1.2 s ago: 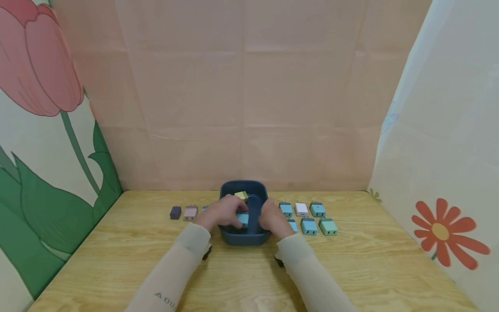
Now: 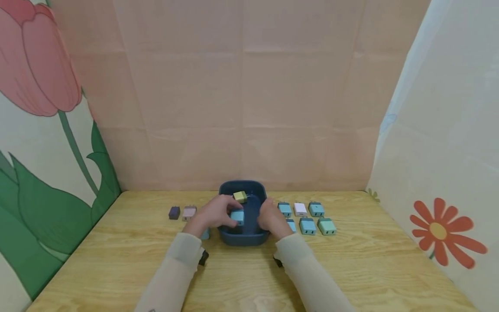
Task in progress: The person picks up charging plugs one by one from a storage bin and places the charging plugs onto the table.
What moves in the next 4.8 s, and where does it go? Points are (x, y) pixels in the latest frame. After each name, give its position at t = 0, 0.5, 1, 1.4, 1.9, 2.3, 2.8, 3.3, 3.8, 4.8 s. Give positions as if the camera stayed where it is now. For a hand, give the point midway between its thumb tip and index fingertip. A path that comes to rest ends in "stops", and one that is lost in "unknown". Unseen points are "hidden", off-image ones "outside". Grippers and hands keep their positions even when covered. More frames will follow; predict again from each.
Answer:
light blue charging plug: (237, 218) (236, 216) (217, 208) (189, 210) (183, 225) (183, 229) stops
left hand: (253, 217) (251, 215) (232, 206) (206, 210) (197, 225) (197, 228) stops

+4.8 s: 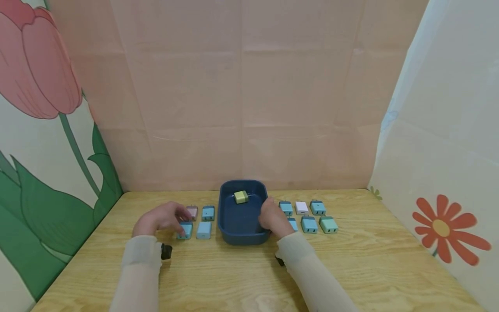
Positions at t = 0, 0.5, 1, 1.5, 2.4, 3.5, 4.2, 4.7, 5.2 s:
yellow charging plug: (241, 197) (241, 197) (241, 197) (241, 197) (241, 197) (242, 203) (242, 213) stops
left hand: (201, 227) (203, 213) (208, 207) (223, 199) (255, 202) (257, 204) (255, 214) stops

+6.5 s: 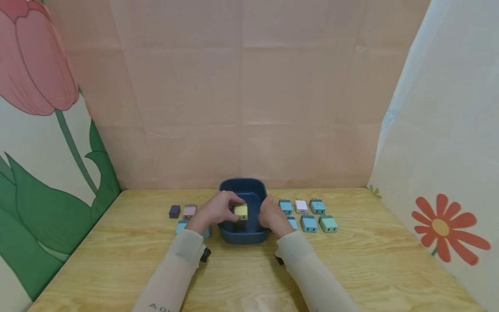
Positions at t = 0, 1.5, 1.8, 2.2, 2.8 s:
yellow charging plug: (241, 211) (171, 220) (167, 225) stops
left hand: (255, 211) (185, 220) (179, 224) (179, 227) (180, 221)

